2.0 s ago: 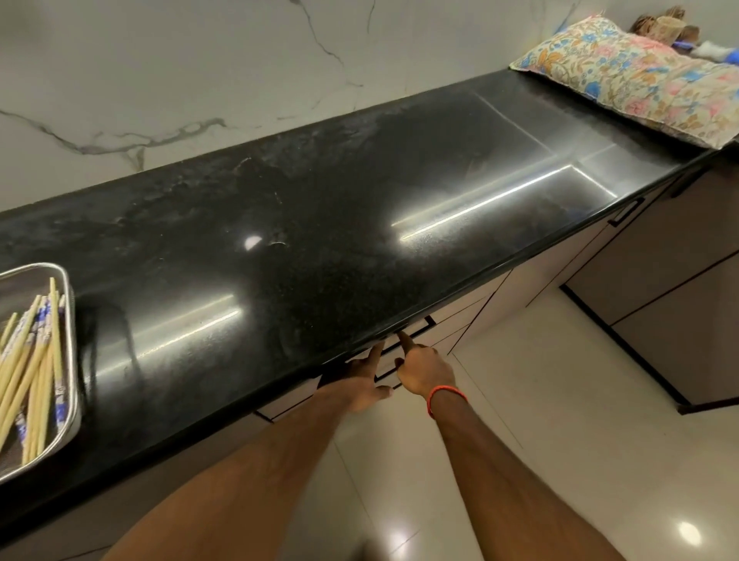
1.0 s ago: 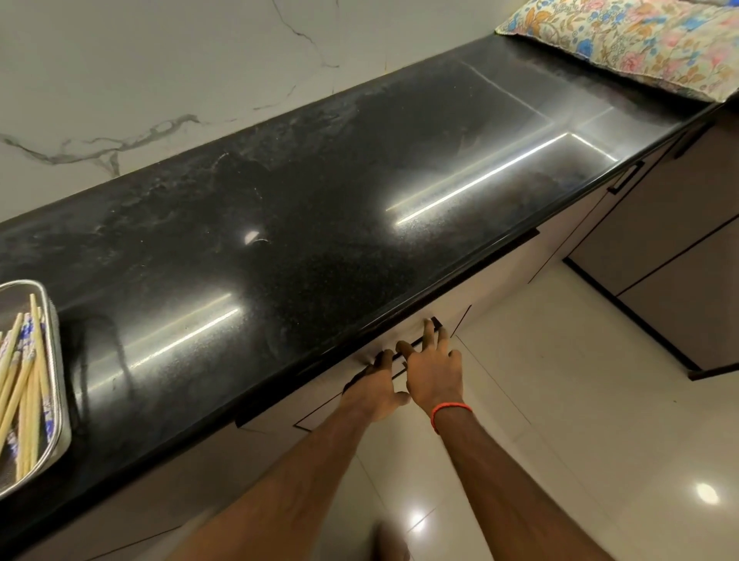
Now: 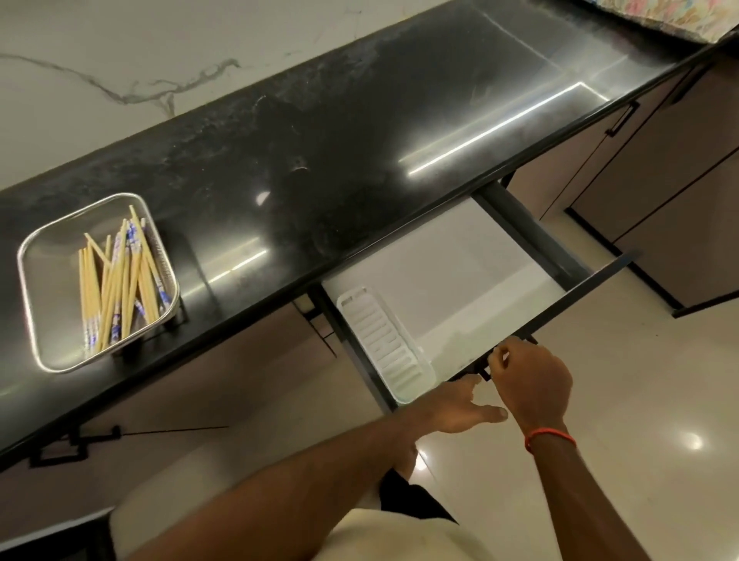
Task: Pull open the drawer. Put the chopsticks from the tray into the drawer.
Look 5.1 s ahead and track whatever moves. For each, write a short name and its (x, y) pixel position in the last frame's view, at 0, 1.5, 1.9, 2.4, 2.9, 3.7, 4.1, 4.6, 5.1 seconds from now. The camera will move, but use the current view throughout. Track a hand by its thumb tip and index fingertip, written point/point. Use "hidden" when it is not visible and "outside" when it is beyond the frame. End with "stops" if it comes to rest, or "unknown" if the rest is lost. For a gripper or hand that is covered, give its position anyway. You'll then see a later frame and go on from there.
kitchen drawer with black handle: (462, 295) (438, 312) stops
bunch of blue-patterned wooden chopsticks: hidden hidden hidden hidden hidden (37, 293) (18, 302) (20, 304) (26, 296)
left hand: (505, 408)/(477, 377) (152, 324)/(109, 281) (105, 296)/(81, 278) (71, 272)/(76, 267) (66, 270)/(80, 272) (29, 263)/(57, 264) (9, 272)/(33, 275) (10, 275)/(34, 279) (21, 275)/(46, 269)
right hand: (500, 352)/(501, 362) (172, 316)/(178, 275) (89, 278)/(103, 253) (108, 256)/(115, 257) (114, 250)/(105, 232) (83, 254)/(81, 246) (105, 274)/(109, 259) (81, 243)/(76, 241) (14, 296)/(13, 286)

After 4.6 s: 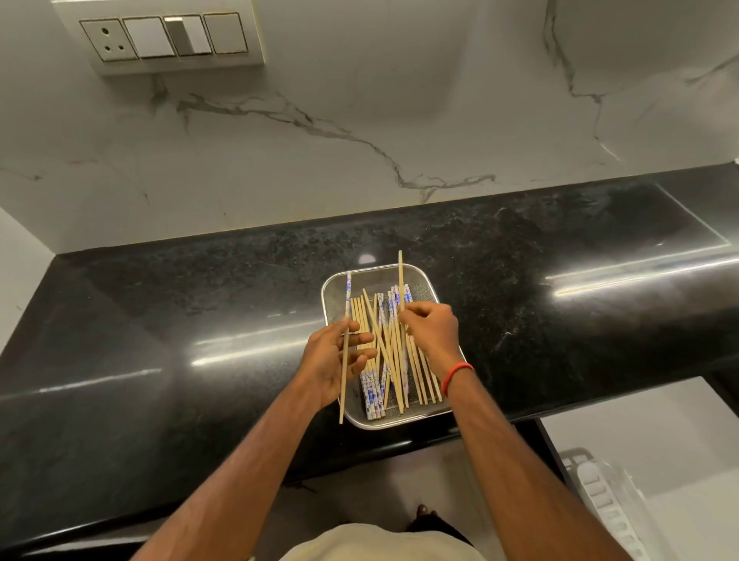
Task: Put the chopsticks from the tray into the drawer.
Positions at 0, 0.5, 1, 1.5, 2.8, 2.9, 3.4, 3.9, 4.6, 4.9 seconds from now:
bunch of blue-patterned wooden chopsticks: (345, 347) (360, 344) (367, 351) (360, 346) (440, 360) (453, 371) (520, 404) (603, 460) (669, 527) (698, 531)
left hand: (349, 320)/(362, 329) (355, 322)/(374, 323) (374, 329)/(382, 329) (366, 324)/(373, 324) (448, 343)/(459, 341) (462, 351)/(473, 347) (530, 376)/(545, 377) (609, 433)/(626, 438) (684, 504)/(700, 509) (661, 511)/(657, 509)
right hand: (403, 308)/(400, 305) (367, 346)/(358, 333) (367, 347)/(376, 337) (414, 341)/(417, 331) (437, 372)/(451, 353) (447, 382)/(460, 366) (520, 403)/(521, 409) (601, 455)/(593, 452) (667, 529)/(660, 517) (688, 543)/(688, 529)

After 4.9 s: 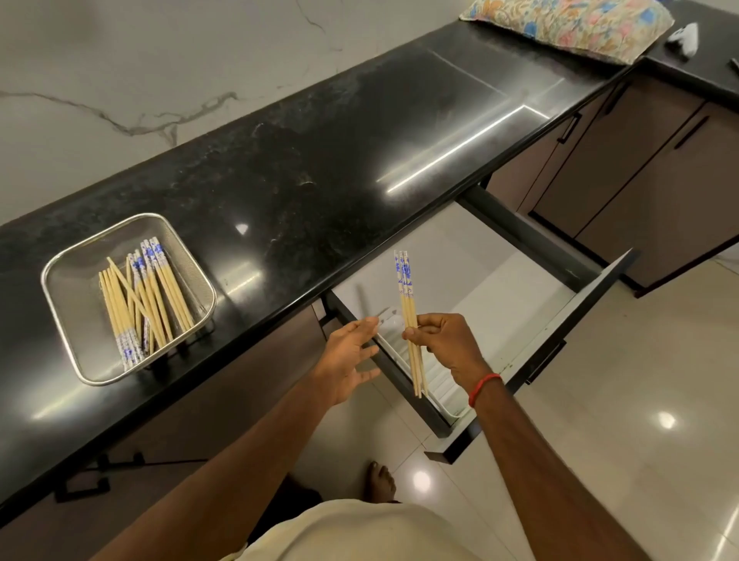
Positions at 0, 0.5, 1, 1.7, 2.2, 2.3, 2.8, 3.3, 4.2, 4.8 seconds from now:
bunch of blue-patterned wooden chopsticks: (410, 324) (420, 345) (416, 366) (414, 369) (415, 370) (415, 369) hidden hidden hidden hidden
left hand: (378, 323)/(383, 323) (367, 340)/(375, 343) (362, 349)/(369, 351) (365, 352)/(374, 358) (361, 351)/(370, 356) (358, 348)/(366, 352) (290, 313)/(300, 314) (163, 273)/(177, 276) (86, 278)/(101, 280) (102, 280)/(110, 278)
right hand: (405, 336)/(405, 326) (420, 355)/(421, 351) (425, 371)/(424, 370) (431, 367)/(425, 364) (436, 367)/(429, 362) (425, 363)/(426, 355) (316, 308)/(327, 302) (183, 278)/(198, 271) (154, 295)/(160, 295) (99, 315)/(107, 298)

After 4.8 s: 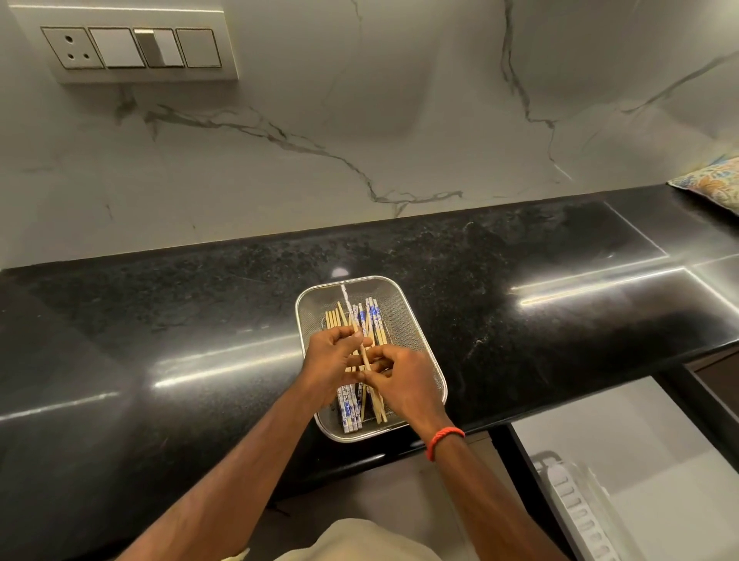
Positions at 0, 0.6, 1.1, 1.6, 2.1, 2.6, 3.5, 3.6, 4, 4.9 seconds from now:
bunch of blue-patterned wooden chopsticks: (363, 353) (350, 356) (354, 352) (350, 356) (350, 357) (404, 365) (567, 452) (585, 467) (625, 497) (633, 519)
left hand: (362, 336)/(364, 336) (352, 347)/(349, 337) (351, 339)/(357, 339) (353, 341)/(353, 336) (357, 342)/(357, 338) (407, 347)/(408, 343) (572, 436)/(570, 427) (588, 452)/(584, 442) (629, 484)/(621, 475) (626, 478)/(613, 467)
right hand: (357, 371)/(363, 356) (385, 358)/(383, 348) (356, 358)/(356, 342) (381, 358)/(383, 348) (376, 354)/(381, 333) (402, 373)/(410, 366) (571, 457)/(563, 449) (588, 467)/(579, 461) (631, 502)/(618, 494) (632, 529)/(633, 532)

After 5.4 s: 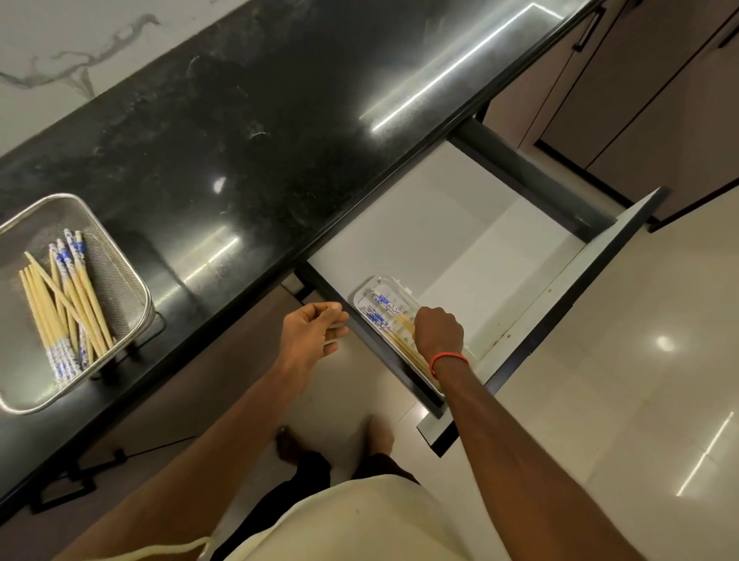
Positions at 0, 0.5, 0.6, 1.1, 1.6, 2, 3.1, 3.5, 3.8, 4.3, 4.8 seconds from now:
bunch of blue-patterned wooden chopsticks: hidden hidden hidden hidden hidden hidden hidden hidden (49, 308) outside outside
left hand: (336, 306)/(339, 307) (332, 315)/(336, 318) (331, 315)/(335, 318) (319, 321)/(325, 324) (290, 309)/(295, 310) (221, 282)/(230, 282) outside outside outside outside outside
right hand: (426, 329)/(424, 325) (426, 335)/(422, 334) (424, 336)/(421, 335) (423, 338)/(420, 336) (389, 315)/(402, 314) (294, 283)/(314, 272) (68, 316)/(80, 310) (70, 319)/(67, 297) (45, 309)/(40, 296) outside/(0, 308) (69, 308)/(68, 284)

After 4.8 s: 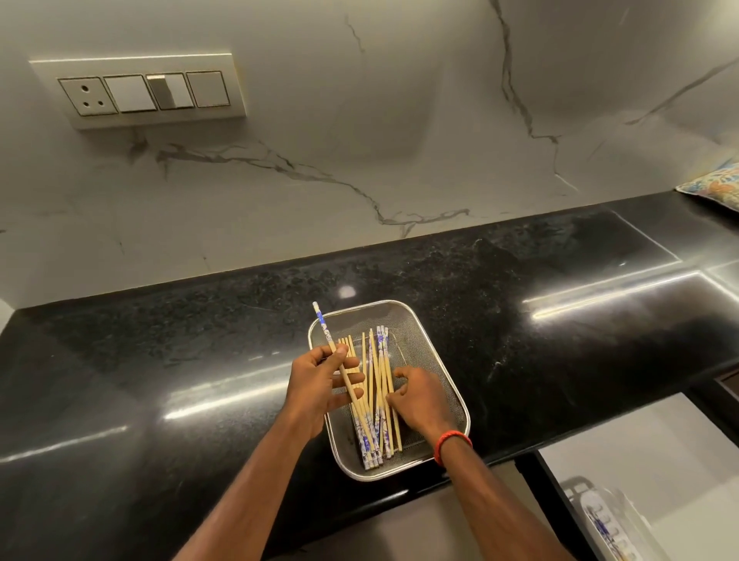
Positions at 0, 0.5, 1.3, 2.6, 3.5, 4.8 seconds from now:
bunch of blue-patterned wooden chopsticks: (344, 372) (371, 380) (360, 387) (474, 389) (664, 481) outside
left hand: (344, 348)/(350, 352) (369, 360)/(377, 360) (358, 367)/(361, 361) (475, 370)/(479, 372) (639, 456)/(630, 449) (617, 508)/(613, 513)
right hand: (387, 393)/(388, 372) (374, 389)/(377, 373) (381, 398)/(383, 382) (472, 390)/(466, 386) (664, 491)/(655, 479) outside

